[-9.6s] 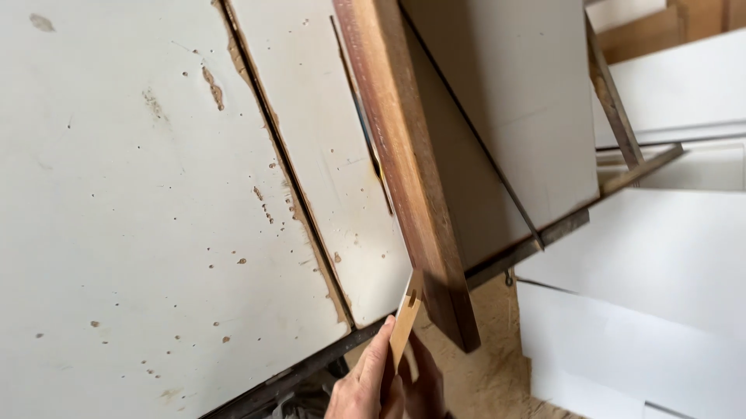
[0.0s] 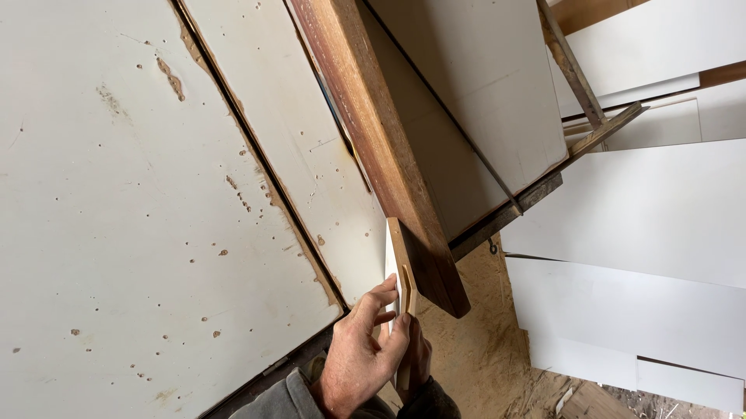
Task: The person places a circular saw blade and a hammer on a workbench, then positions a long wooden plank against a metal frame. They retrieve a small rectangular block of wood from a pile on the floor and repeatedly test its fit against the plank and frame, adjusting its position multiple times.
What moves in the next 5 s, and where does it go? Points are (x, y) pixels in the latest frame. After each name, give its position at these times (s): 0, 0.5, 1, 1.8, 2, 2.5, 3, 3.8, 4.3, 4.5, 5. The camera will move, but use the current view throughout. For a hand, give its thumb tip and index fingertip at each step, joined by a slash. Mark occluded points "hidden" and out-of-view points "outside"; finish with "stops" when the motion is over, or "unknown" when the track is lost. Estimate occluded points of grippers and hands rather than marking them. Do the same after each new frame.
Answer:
small white laminated wood block: (401, 297) (402, 301) (400, 300) (402, 301) (400, 299) (398, 299) (397, 304) (401, 321) stops
left hand: (403, 319)/(395, 300) (402, 318)/(395, 298) (401, 315)/(395, 295) (407, 308)/(399, 291) (408, 307)/(398, 292) (407, 306)/(396, 287) (401, 306)/(387, 255) (417, 363)/(388, 308) (418, 361)/(365, 303) stops

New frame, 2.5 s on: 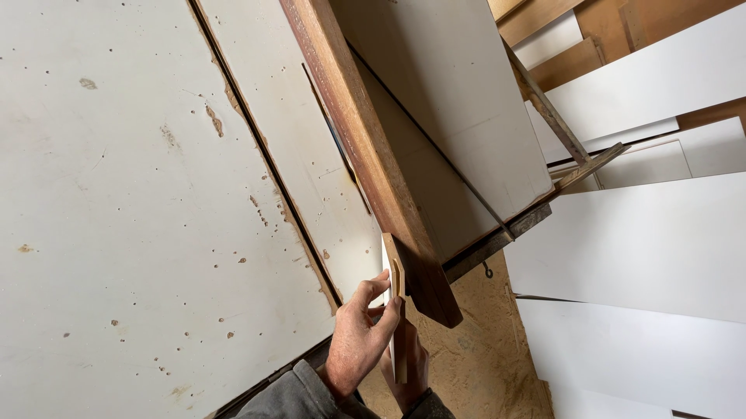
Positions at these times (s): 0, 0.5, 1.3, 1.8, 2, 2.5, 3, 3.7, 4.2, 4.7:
small white laminated wood block: (395, 303) (394, 306) (398, 320) (400, 322) (400, 321) (400, 322) (398, 318) (397, 317) (337, 307) (111, 362)
left hand: (398, 298)/(390, 285) (392, 297)/(379, 254) (409, 351)/(383, 302) (410, 349)/(362, 299) (412, 350)/(365, 301) (411, 350)/(365, 301) (400, 340)/(355, 294) (384, 324)/(349, 288) (360, 339)/(357, 312) (118, 405)/(135, 381)
right hand: (382, 342)/(402, 312) (388, 335)/(398, 319) (398, 338)/(409, 315) (401, 334)/(410, 316) (402, 335)/(411, 315) (403, 335)/(410, 318) (407, 333)/(411, 316) (412, 333)/(413, 318) unknown

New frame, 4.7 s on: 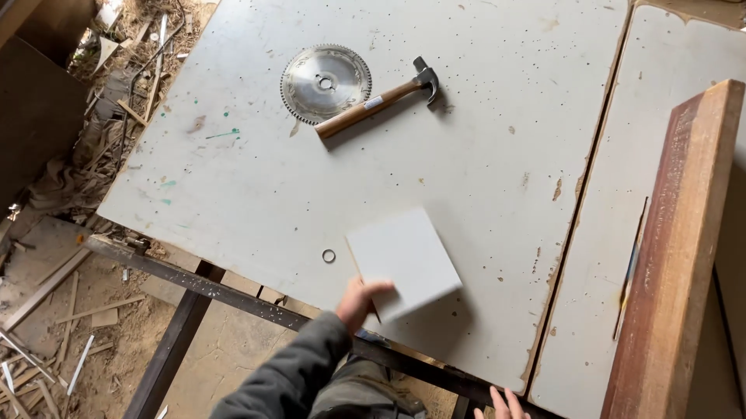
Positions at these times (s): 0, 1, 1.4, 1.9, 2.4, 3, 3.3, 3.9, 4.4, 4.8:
small white laminated wood block: (403, 263) (388, 205) stops
left hand: (388, 284)/(393, 283) (580, 413)/(586, 399) outside outside outside outside outside outside outside outside
right hand: (480, 410)/(494, 385) outside outside outside outside outside outside outside outside outside

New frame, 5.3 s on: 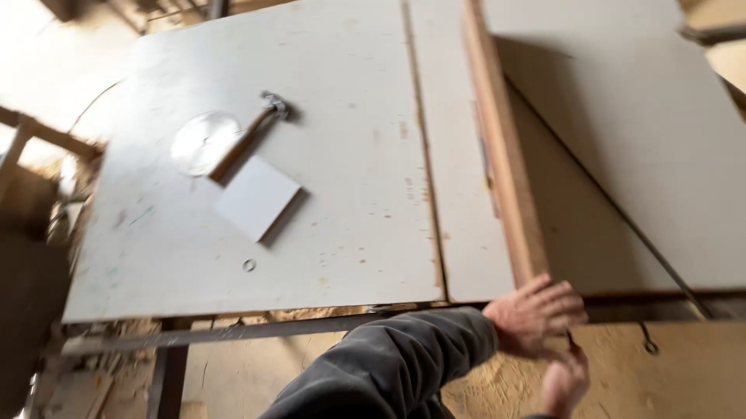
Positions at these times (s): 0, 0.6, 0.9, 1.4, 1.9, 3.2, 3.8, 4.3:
small white laminated wood block: (259, 199) (259, 199) (250, 172) (251, 181) (258, 204) (373, 328) (381, 289) (423, 300)
left hand: (569, 368)/(584, 313) (300, 226)/(284, 200) (286, 212)/(272, 189) (253, 187)/(242, 180) (226, 239)/(218, 222) (356, 370)/(383, 255) (359, 298)/(403, 226) (381, 264)/(428, 230)
right hand: (568, 351)/(560, 345) (461, 345)/(462, 349) (433, 325)/(436, 327) (272, 215)/(287, 216) (320, 221)/(333, 209) (430, 338)/(406, 326) (430, 322)/(403, 316) (488, 360)/(474, 368)

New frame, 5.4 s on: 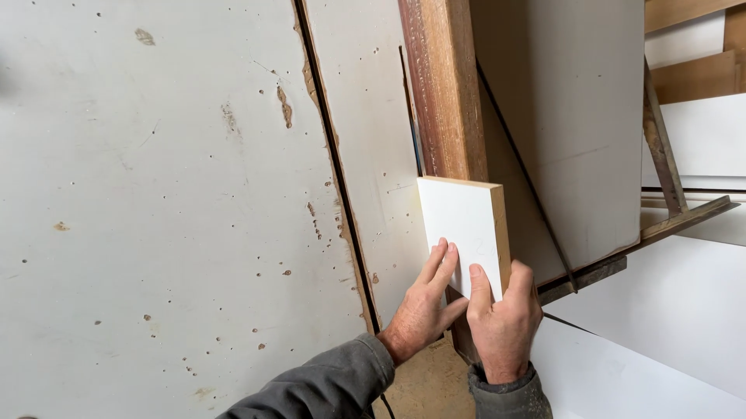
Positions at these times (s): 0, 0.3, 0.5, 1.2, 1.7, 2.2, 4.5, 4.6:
small white laminated wood block: (464, 236) (460, 222) (458, 205) (457, 150) (453, 107) (452, 73) outside (275, 396)
left hand: (470, 304)/(451, 244) (468, 287)/(450, 227) (468, 276)/(446, 215) (469, 231)/(445, 170) (465, 191)/(440, 131) (461, 161)/(440, 97) outside outside
right hand: (476, 269)/(505, 263) (472, 248)/(501, 239) (470, 234)/(498, 225) (469, 180)/(497, 171) (467, 132)/(493, 124) (465, 96)/(492, 87) unknown

